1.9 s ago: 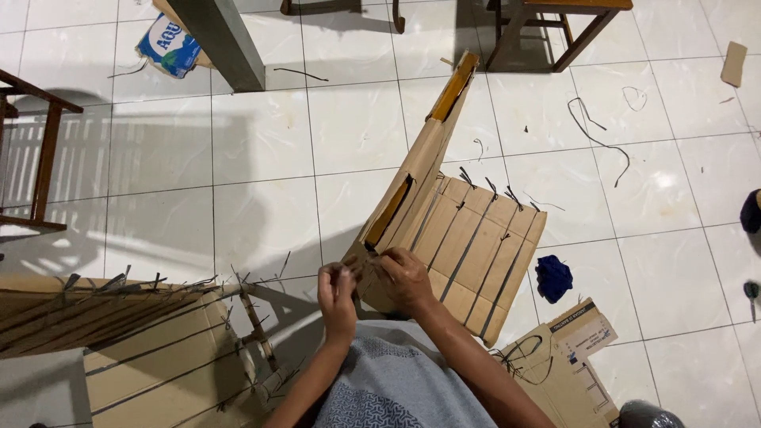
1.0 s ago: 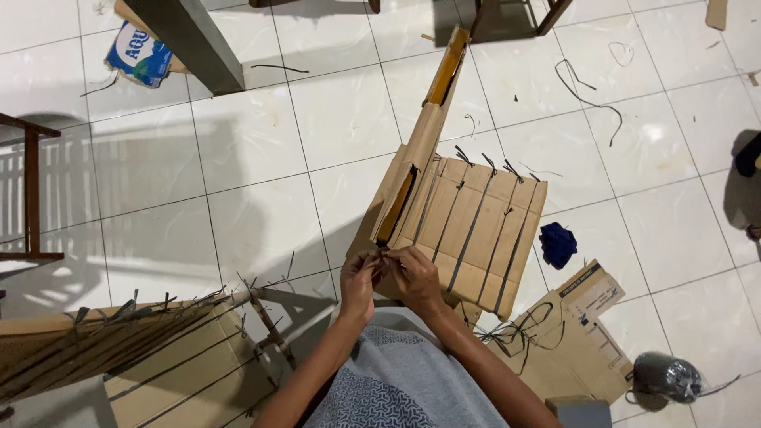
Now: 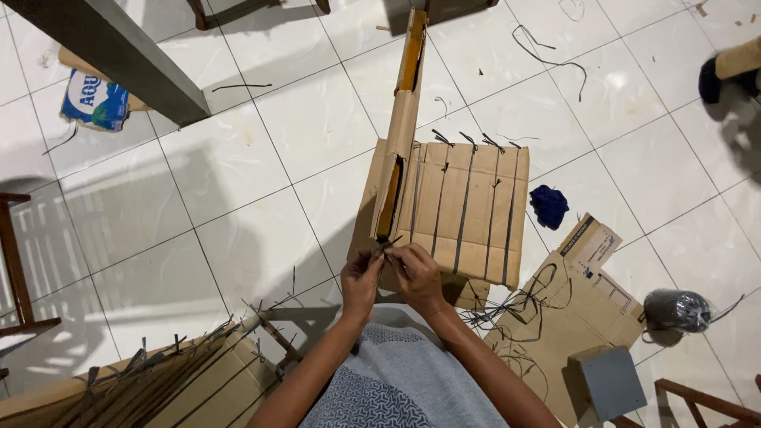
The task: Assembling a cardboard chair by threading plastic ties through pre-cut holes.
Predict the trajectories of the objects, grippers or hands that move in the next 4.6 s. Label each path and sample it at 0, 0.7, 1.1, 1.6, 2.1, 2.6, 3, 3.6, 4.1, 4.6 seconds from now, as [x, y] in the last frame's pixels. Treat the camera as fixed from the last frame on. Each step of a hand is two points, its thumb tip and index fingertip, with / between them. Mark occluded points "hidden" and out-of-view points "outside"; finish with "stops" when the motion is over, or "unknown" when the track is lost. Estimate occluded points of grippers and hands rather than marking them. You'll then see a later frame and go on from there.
dark grey plastic tie: [385, 245] [384, 247] [382, 250] [381, 248] [384, 253] [388, 251] [390, 250] [390, 248] [409, 217] [409, 217]
left hand: [382, 256]/[382, 250] [379, 258]/[378, 253] [380, 258]/[378, 251] [378, 260]/[380, 252] [382, 263]/[378, 252] [379, 258]/[379, 252] [382, 257]/[377, 250] [382, 256]/[379, 250] [365, 279]/[361, 278] [344, 297]/[339, 298]
right hand: [392, 254]/[387, 252] [388, 257]/[389, 258] [385, 258]/[386, 259] [383, 254]/[385, 256] [391, 258]/[392, 259] [404, 260]/[406, 262] [411, 269]/[410, 267] [421, 278]/[423, 276] [452, 304]/[457, 306] [460, 347]/[456, 352]

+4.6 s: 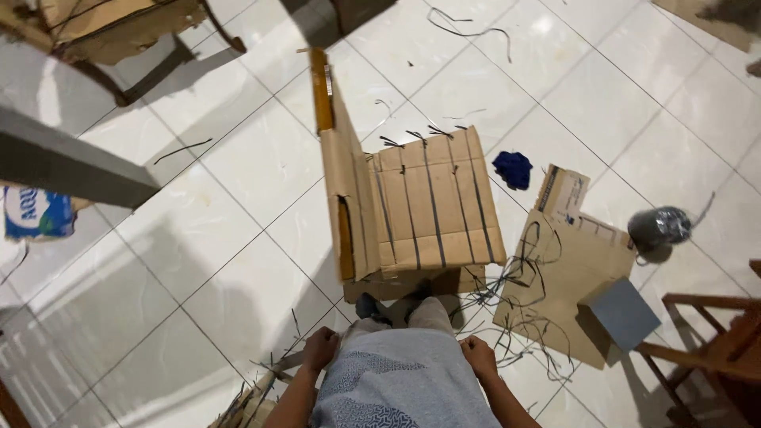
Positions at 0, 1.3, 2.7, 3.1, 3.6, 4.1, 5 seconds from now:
dark grey plastic tie: hidden [563, 274] [563, 274] [520, 268] [528, 267] [512, 273] [529, 267]
left hand: [338, 335]/[334, 337] [437, 361]/[430, 362] [446, 309]/[445, 306] [459, 302]/[457, 301] [474, 286]/[470, 285] [459, 308]/[462, 304] [463, 297]/[460, 293]
right hand: [463, 342]/[461, 348] [563, 396]/[559, 403] [489, 299]/[491, 294] [483, 283]/[486, 279] [484, 282]/[486, 284] [439, 321]/[439, 318] [503, 274]/[505, 272]

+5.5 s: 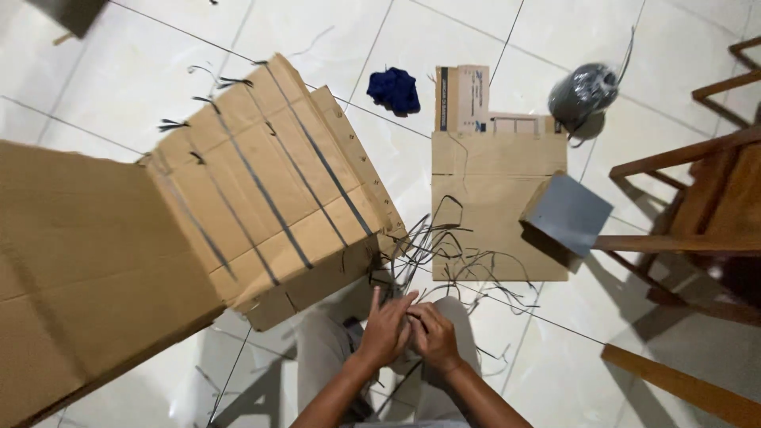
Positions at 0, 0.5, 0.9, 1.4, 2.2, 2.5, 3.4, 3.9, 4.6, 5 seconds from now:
dark grey plastic tie: [416, 297] [432, 348] outside outside outside outside outside outside outside [4, 117]
left hand: [409, 322]/[414, 291] [347, 406]/[349, 412] outside outside outside outside outside outside outside/[12, 157] [68, 189]/[79, 196]
right hand: [412, 320]/[406, 310] [529, 292]/[528, 278] outside/[329, 416] [377, 380]/[381, 378] [248, 344]/[253, 343] [117, 360]/[125, 359] outside outside [29, 124]/[46, 139] [48, 159]/[60, 170]

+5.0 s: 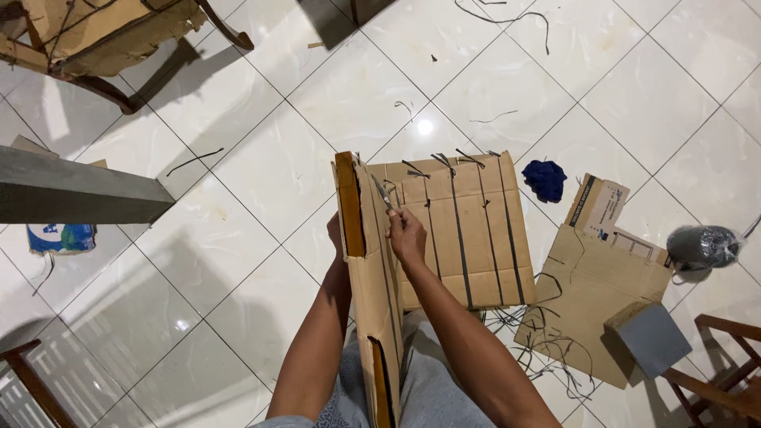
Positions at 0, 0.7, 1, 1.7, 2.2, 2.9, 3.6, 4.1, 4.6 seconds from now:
dark grey plastic tie: [370, 174] [385, 211] [391, 232] [406, 293] [413, 316] [410, 327] [411, 328] [406, 335] [410, 328]
left hand: [357, 212]/[359, 218] [352, 259]/[358, 257] [355, 290]/[362, 284] [378, 333]/[377, 331] [401, 351]/[405, 346] [405, 361]/[413, 356] [410, 369]/[417, 366] [410, 363]/[411, 357] [407, 363]/[409, 356]
right hand: [393, 214]/[387, 217] [404, 261]/[398, 249] [410, 289]/[401, 276] [427, 358]/[415, 351] [428, 368]/[422, 363] [425, 411]/[417, 397] [425, 410]/[425, 403] [433, 396]/[433, 381] [410, 347]/[407, 344]

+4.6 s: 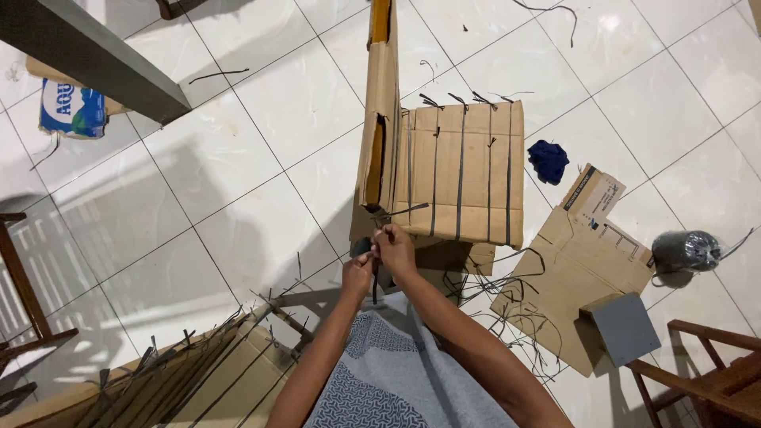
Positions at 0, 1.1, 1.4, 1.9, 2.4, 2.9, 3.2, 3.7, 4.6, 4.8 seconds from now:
left hand: [373, 257]/[376, 254] [385, 243]/[387, 248] [381, 244]/[381, 250] [374, 249]/[377, 247] [370, 233]/[374, 234] [369, 229]/[375, 226] [376, 231]/[380, 226] [374, 239]/[371, 243] [356, 215]/[354, 226] [350, 215]/[356, 218]
right hand: [378, 231]/[376, 232] [389, 244]/[383, 229] [393, 248]/[382, 231] [391, 245]/[379, 232] [388, 239]/[387, 243] [390, 234]/[391, 241] [386, 235]/[386, 235] [386, 241]/[386, 241] [387, 240]/[386, 236] [389, 238]/[386, 235]

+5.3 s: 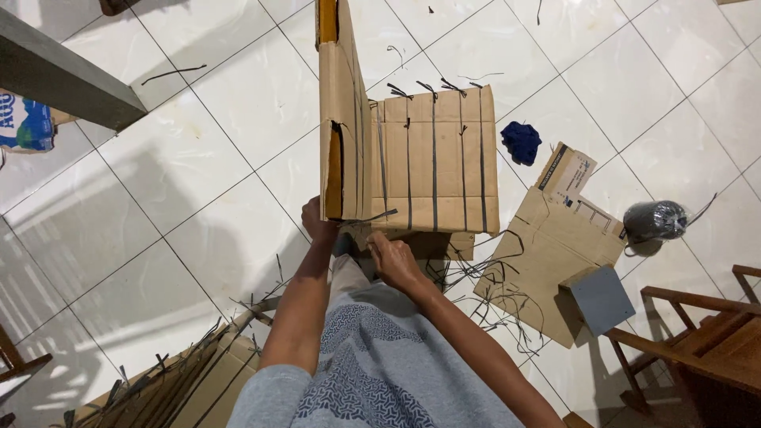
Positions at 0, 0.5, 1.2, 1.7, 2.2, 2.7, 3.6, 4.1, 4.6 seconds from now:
left hand: [332, 206]/[332, 207] [324, 211]/[323, 213] [362, 235]/[365, 234] [365, 248]/[360, 247] [359, 249]/[357, 246] [342, 225]/[354, 231] [354, 229]/[355, 236] [354, 236]/[354, 230] [352, 232]/[349, 230]
right hand: [373, 245]/[371, 242] [379, 248]/[378, 244] [382, 263]/[376, 250] [364, 233]/[366, 229] [367, 237]/[361, 235] [363, 238]/[361, 234] [353, 238]/[354, 232] [356, 242]/[358, 236] [363, 237]/[365, 230]

